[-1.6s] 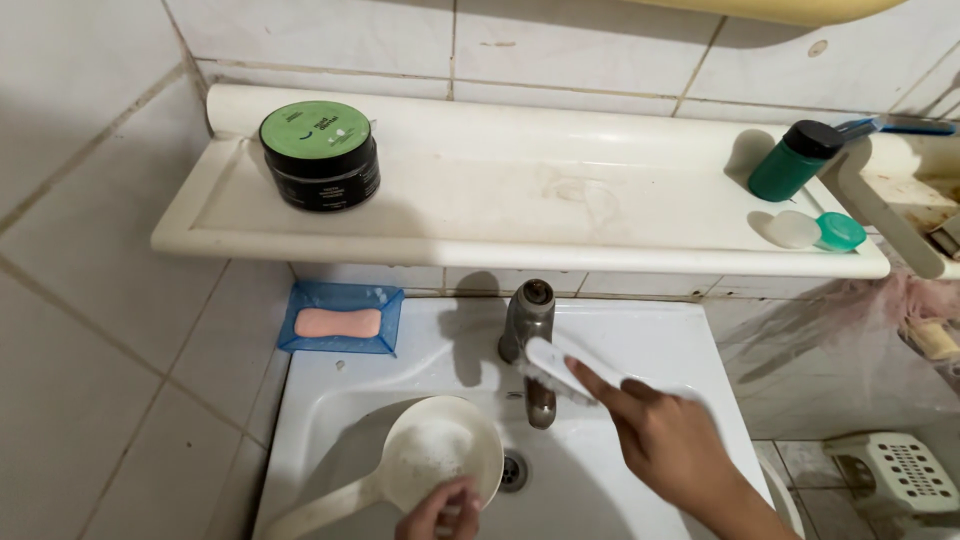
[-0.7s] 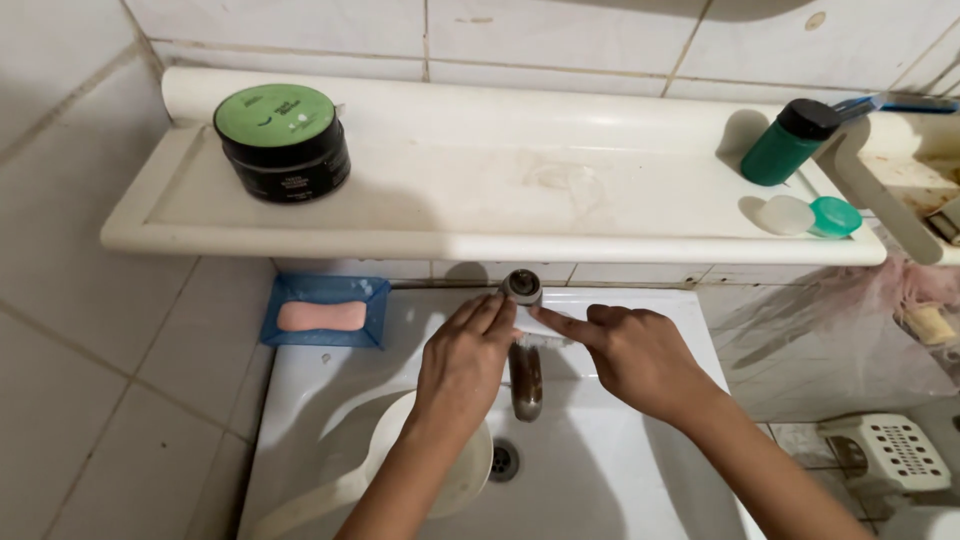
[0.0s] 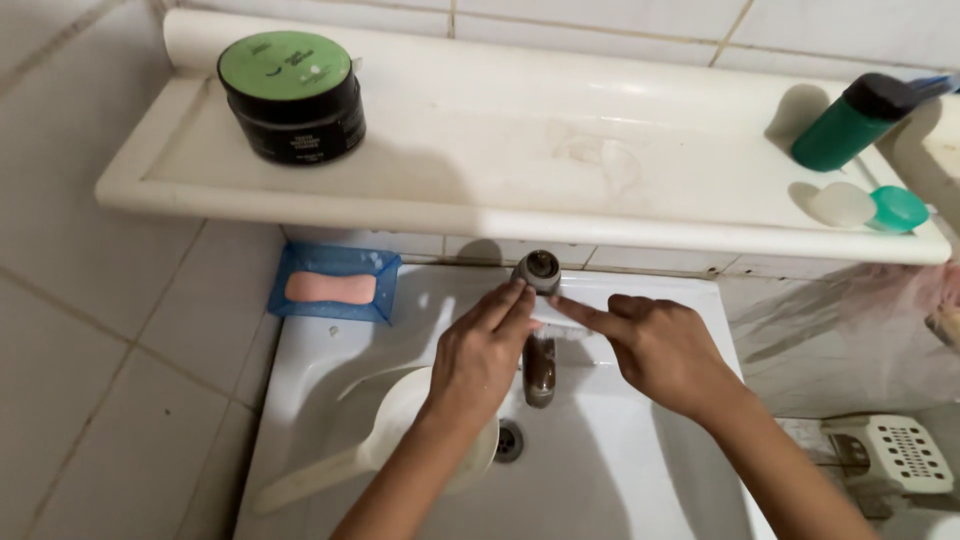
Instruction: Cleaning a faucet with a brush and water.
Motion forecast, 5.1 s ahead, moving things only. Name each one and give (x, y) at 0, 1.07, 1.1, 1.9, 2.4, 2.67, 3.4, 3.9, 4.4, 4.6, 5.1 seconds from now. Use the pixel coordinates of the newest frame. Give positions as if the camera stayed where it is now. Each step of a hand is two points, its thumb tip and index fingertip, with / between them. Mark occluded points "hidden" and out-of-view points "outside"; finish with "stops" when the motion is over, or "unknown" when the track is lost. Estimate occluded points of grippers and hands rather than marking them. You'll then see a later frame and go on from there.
white scrub brush: (557, 318) (547, 393) (550, 389) (563, 328) (572, 330) (564, 348) (556, 315) (553, 334) (553, 350) (560, 323) (558, 323)
left hand: (530, 324)/(526, 292) (492, 408)/(492, 386) (493, 412)/(494, 391) (539, 377)/(538, 363) (539, 375)/(544, 370) stops
right hand: (626, 345)/(553, 296) (606, 433)/(572, 378) (606, 427)/(572, 372) (611, 378)/(586, 323) (616, 379)/(593, 325) (615, 403)/(586, 345) (606, 365)/(576, 310) (605, 389)/(575, 333) (603, 401)/(578, 344) (604, 376)/(584, 322) (594, 380)/(580, 321)

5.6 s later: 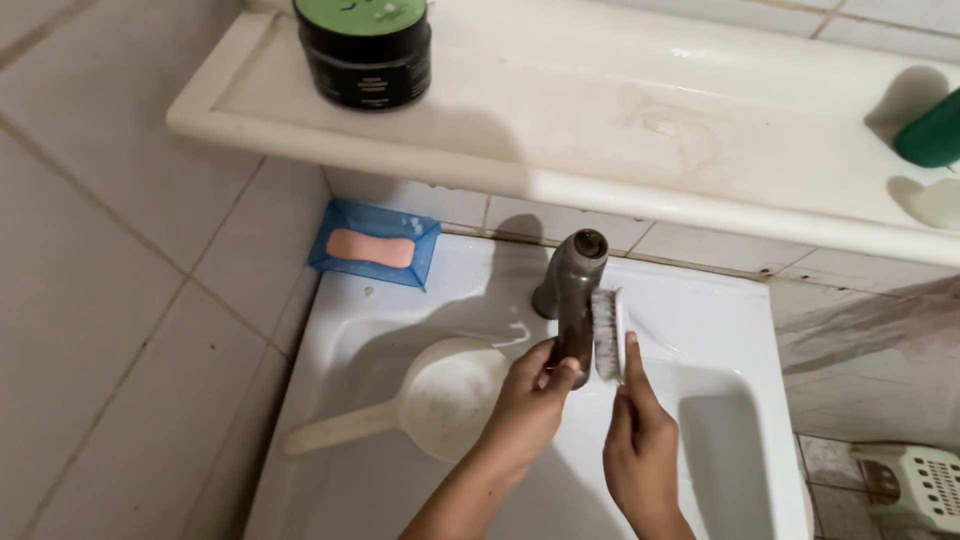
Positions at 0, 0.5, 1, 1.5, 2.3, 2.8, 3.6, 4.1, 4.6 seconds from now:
white scrub brush: (610, 336) (608, 349) (607, 349) (608, 337) (610, 341) (593, 304) (595, 323) (573, 304) (562, 303)
left hand: (575, 361)/(581, 353) (572, 366)/(578, 354) (571, 369)/(576, 352) (570, 368)/(577, 348) (572, 373)/(573, 358) (571, 365)/(576, 354) (559, 328)/(574, 307) (539, 321)/(551, 289) (513, 382)/(512, 351)
right hand: (622, 399)/(633, 341) (606, 408)/(623, 355) (610, 404)/(625, 352) (613, 396)/(628, 343) (622, 401)/(632, 340) (626, 374)/(614, 305) (669, 329)/(592, 299) (641, 309)/(577, 282) (645, 307)/(577, 281)

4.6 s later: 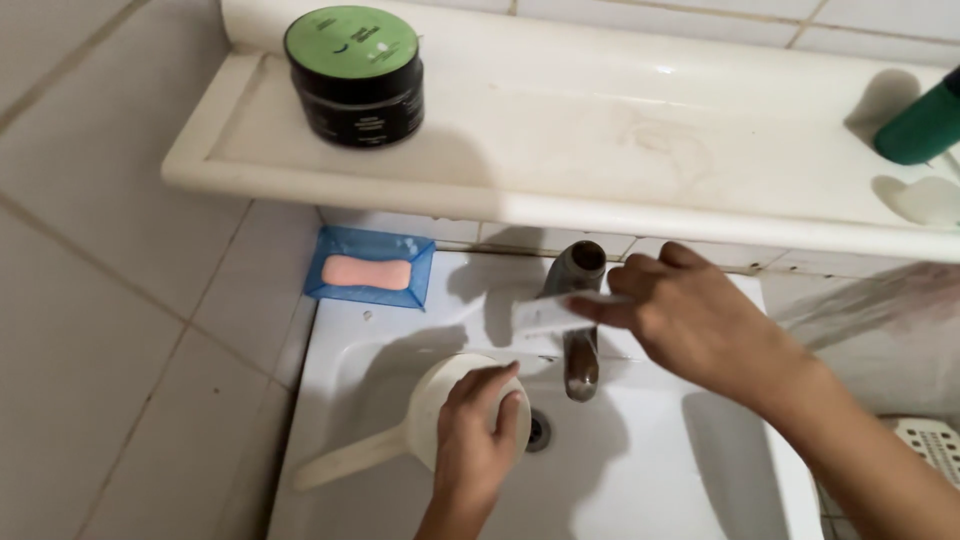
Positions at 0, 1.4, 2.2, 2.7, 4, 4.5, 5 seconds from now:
white scrub brush: (558, 314) (582, 312) (583, 301) (583, 300) (584, 343) (576, 339) (574, 334)
cream plastic water dipper: (432, 411) (450, 418) (504, 417) (538, 417) stops
left hand: (513, 394)/(511, 363) (508, 466)/(512, 452) (553, 478)/(560, 459) (589, 483)/(594, 462) (471, 439)/(452, 412) (496, 442)/(455, 424) (501, 449)/(453, 435)
right hand: (639, 313)/(572, 291) (685, 316)/(596, 292) (681, 309)/(605, 280) (675, 313)/(609, 285) (688, 363)/(602, 321) (662, 367)/(596, 324) (649, 367)/(593, 320)

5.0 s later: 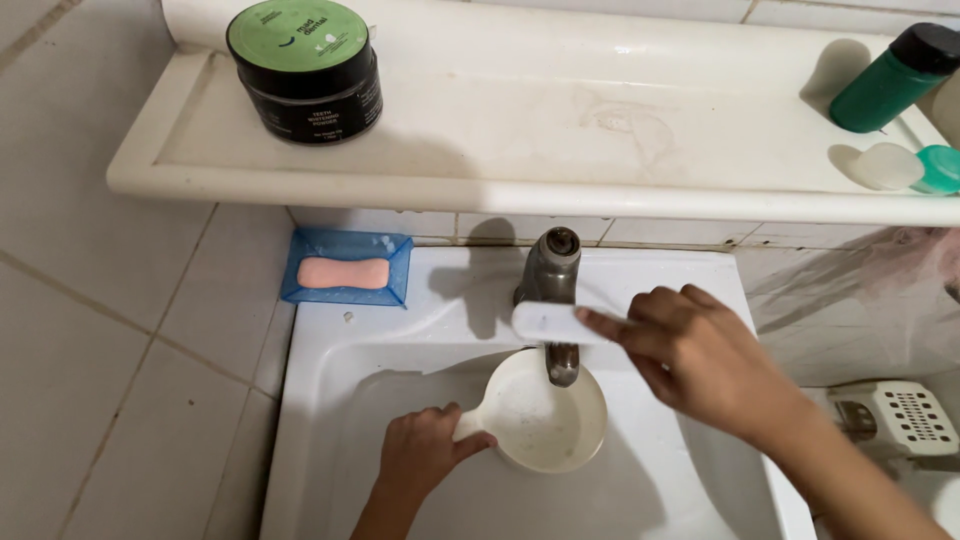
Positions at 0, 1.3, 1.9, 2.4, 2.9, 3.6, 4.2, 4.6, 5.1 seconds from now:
white scrub brush: (561, 322) (601, 337) (588, 352) (577, 356) (572, 372) (586, 392) (601, 370) (592, 286) (566, 286)
cream plastic water dipper: (531, 413) (553, 422) stops
left hand: (496, 442)/(447, 431) (539, 484)/(509, 500) (496, 422)/(469, 417) (456, 351)/(438, 321) (462, 344)/(439, 323) stops
right hand: (638, 351)/(579, 307) (675, 374)/(619, 324) (673, 382)/(612, 332) (666, 391)/(599, 339) (659, 410)/(598, 359) (666, 422)/(614, 382) (661, 403)/(620, 364) (655, 310)/(611, 280) (646, 267)/(574, 264)

